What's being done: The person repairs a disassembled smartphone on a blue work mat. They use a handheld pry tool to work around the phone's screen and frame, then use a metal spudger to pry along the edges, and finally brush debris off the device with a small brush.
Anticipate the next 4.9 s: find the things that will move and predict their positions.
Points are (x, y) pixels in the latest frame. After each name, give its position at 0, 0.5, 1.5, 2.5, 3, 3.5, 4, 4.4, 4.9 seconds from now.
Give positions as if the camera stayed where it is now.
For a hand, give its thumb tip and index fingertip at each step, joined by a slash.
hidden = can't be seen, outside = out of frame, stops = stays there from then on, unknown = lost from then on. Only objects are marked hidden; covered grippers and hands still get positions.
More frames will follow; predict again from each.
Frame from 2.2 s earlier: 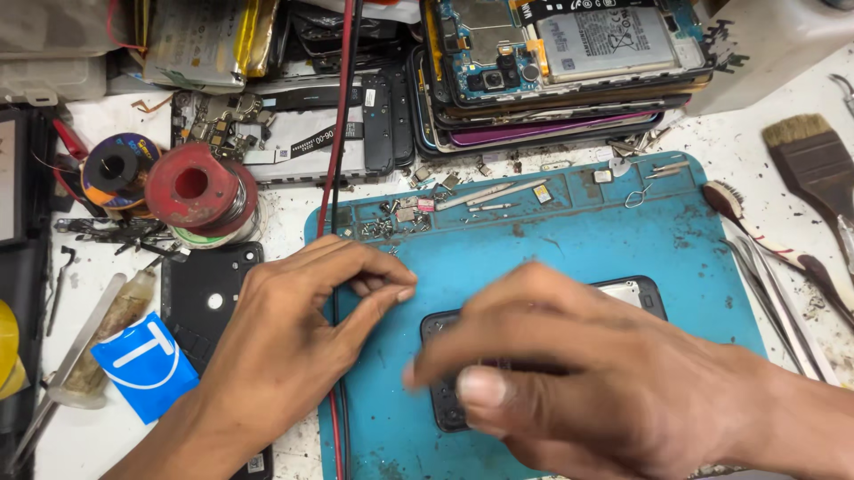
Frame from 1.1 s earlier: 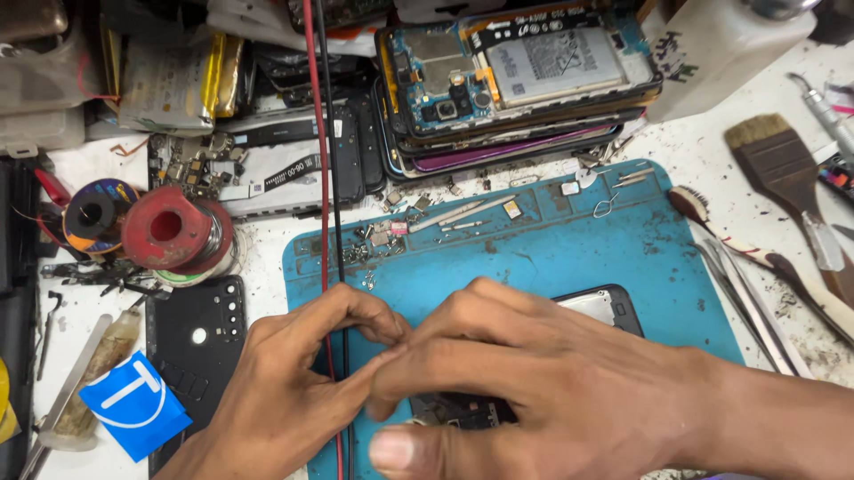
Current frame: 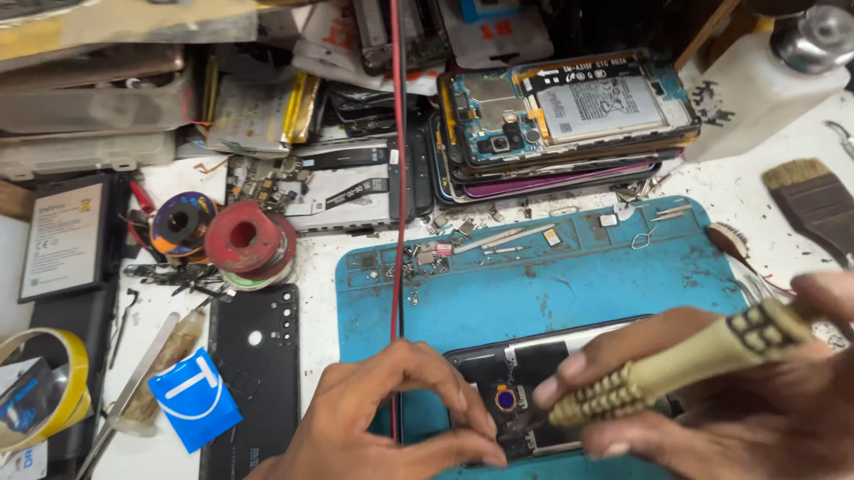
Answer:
cream-handled precision screwdriver: (667, 369) (656, 401) (659, 372) (731, 468) outside (725, 440) (742, 440) (703, 452) outside
left hand: (490, 452)/(452, 404) (487, 456)/(456, 419) (497, 415)/(469, 362) outside/(528, 409) outside/(534, 416) stops
right hand: (617, 419)/(634, 328) (598, 451)/(576, 400) (634, 410)/(592, 354) (654, 469)/(612, 419) outside/(655, 453) (682, 475)/(631, 414) (685, 457)/(644, 410) (660, 468)/(614, 422) outside/(612, 447)

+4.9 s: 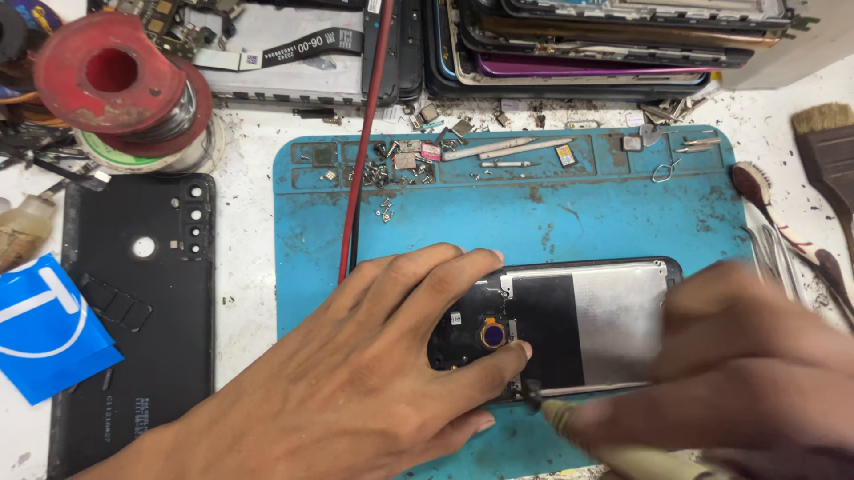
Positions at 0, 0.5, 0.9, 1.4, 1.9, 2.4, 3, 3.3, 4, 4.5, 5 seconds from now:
cream-handled precision screwdriver: (634, 456) (650, 428) (651, 377) (623, 386) (608, 397) (554, 409) (834, 173) outside outside (811, 422) (745, 333)
left hand: (480, 436)/(510, 357) (477, 432)/(505, 355) (306, 316)/(316, 267) (379, 284)/(367, 252) (360, 224)/(350, 196) (358, 223)/(361, 193) (412, 280)/(415, 271) (553, 349)/(543, 307) (557, 358)/(535, 308) (516, 333)/(495, 278) (520, 306)/(493, 269)
right hand: (630, 460)/(604, 397) (582, 453)/(568, 381) (611, 384)/(605, 331) (572, 428)/(563, 366) (568, 472)/(551, 398) (562, 448)/(537, 391) (734, 318)/outside (751, 380)/(760, 278) (766, 387)/(630, 328) (780, 419)/(689, 353) outside/(626, 308)

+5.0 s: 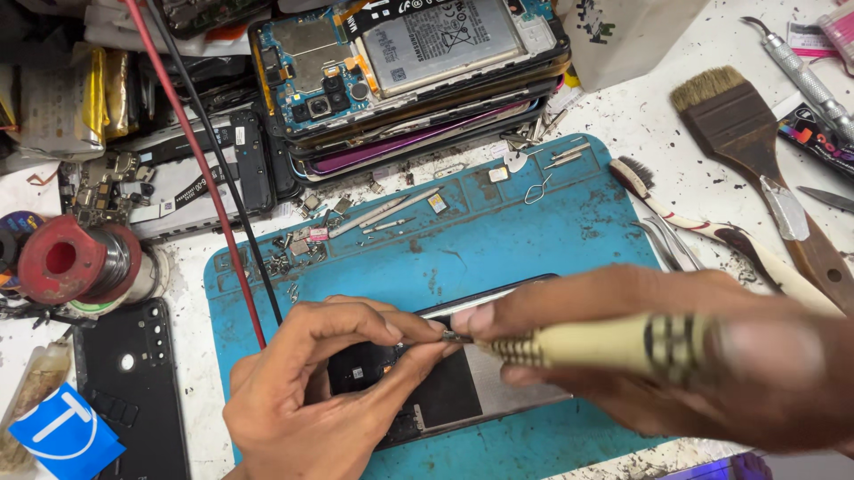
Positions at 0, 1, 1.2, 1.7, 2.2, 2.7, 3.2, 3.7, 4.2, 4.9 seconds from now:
cream-handled precision screwdriver: (600, 344) (735, 266) (730, 338) (725, 368) (682, 343) (679, 343) (700, 301) (713, 276) (677, 236) (578, 261)
left hand: (436, 343)/(387, 321) (513, 436)/(546, 381) (518, 432)/(554, 379) (519, 437)/(555, 386) (518, 436)/(551, 378) (518, 437)/(564, 382) (509, 459)/(552, 384) (515, 450)/(545, 376) (327, 302)/(318, 264) (296, 313)/(290, 293)
right hand: (709, 329)/(529, 327) (652, 340)/(635, 273) (626, 372)/(612, 317) (642, 400)/(632, 330) (659, 410)/(598, 357) (646, 383)/(611, 311) (646, 345)/(638, 270) (650, 316)/(663, 242) (656, 273)/(665, 218) (577, 321)/(572, 186)

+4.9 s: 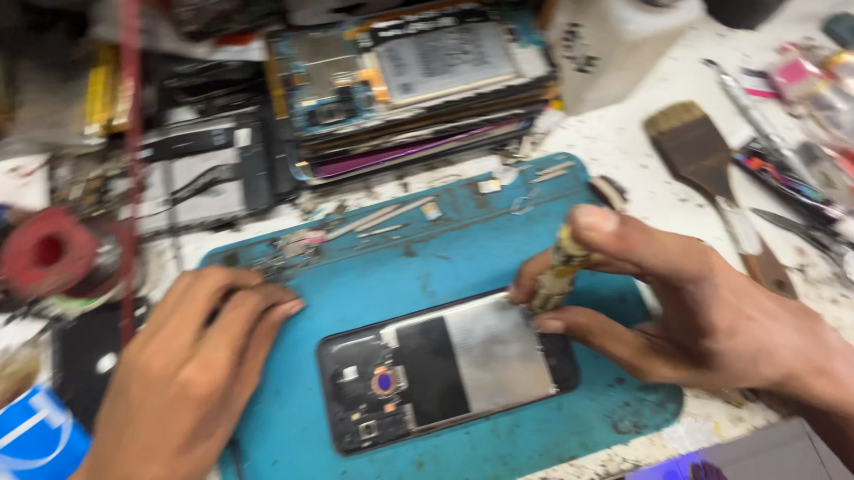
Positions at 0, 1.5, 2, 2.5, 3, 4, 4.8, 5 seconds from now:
cream-handled precision screwdriver: (560, 269) (659, 286) (656, 392) (619, 440) (717, 325) (649, 330) (602, 330) (614, 332)
left hand: (282, 319)/(277, 300) (405, 326)/(373, 302) (477, 420)/(436, 380) (466, 378)/(431, 341) (474, 453)/(508, 390) (416, 395)/(440, 338) (372, 387)/(386, 358) (404, 410)/(415, 373)
right hand: (557, 327)/(558, 199) (598, 330)/(595, 263) (619, 411)/(574, 370) (592, 433)/(526, 382) (638, 370)/(627, 313) (592, 370)/(608, 324) (592, 345)/(583, 302) (597, 357)/(613, 304)

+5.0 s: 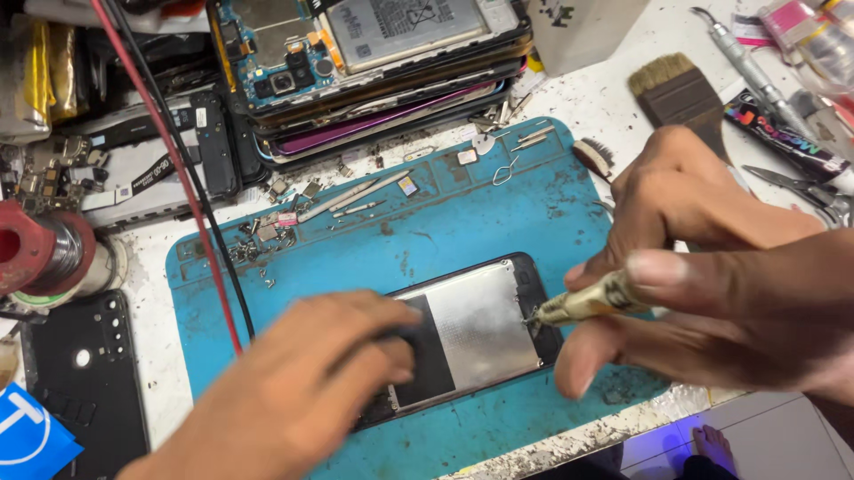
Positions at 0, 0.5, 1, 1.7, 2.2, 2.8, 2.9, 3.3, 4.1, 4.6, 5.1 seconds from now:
cream-handled precision screwdriver: (594, 299) (586, 317) (570, 293) (579, 231) (673, 343) (659, 395) (649, 390) (657, 146) (660, 212) (637, 266) (594, 222)
left hand: (388, 389)/(397, 352) (432, 423)/(438, 389) (424, 404)/(442, 366) (445, 364)/(436, 351) (467, 399)/(428, 339) (461, 372)/(427, 326) (458, 369)/(426, 314) (479, 405)/(486, 321) (478, 382)/(487, 338) (474, 390)/(490, 338) (467, 391)/(483, 338)
right hand: (579, 326)/(588, 268) (573, 338)/(553, 293) (576, 330)/(573, 283) (575, 301)/(639, 149) (595, 391)/(587, 324) (582, 396)/(537, 340) (570, 394)/(525, 338) (601, 205)/(616, 149) (572, 272)/(561, 221) (576, 285)/(551, 243) (598, 224)/(578, 184)

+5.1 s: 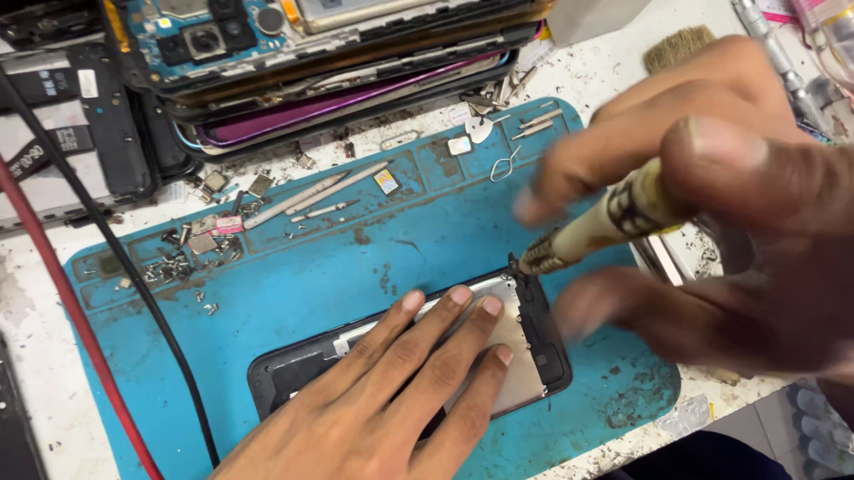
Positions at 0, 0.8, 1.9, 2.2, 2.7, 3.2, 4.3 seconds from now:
cream-handled precision screwdriver: (600, 224) (617, 176) (581, 221) (575, 208) (561, 200) (520, 176) (585, 326)
left hand: (457, 415)/(474, 355) (208, 339)/(196, 296) (203, 319)/(195, 293) (209, 318)/(188, 296) (217, 350)/(190, 319) (444, 377)/(416, 361) (432, 381)/(374, 328)
right hand: (603, 226)/(585, 181) (572, 210)/(544, 177) (544, 212)/(493, 194) (589, 220)/(593, 178) (544, 270)/(640, 122) (504, 285)/(563, 79) (627, 358)/(483, 321)

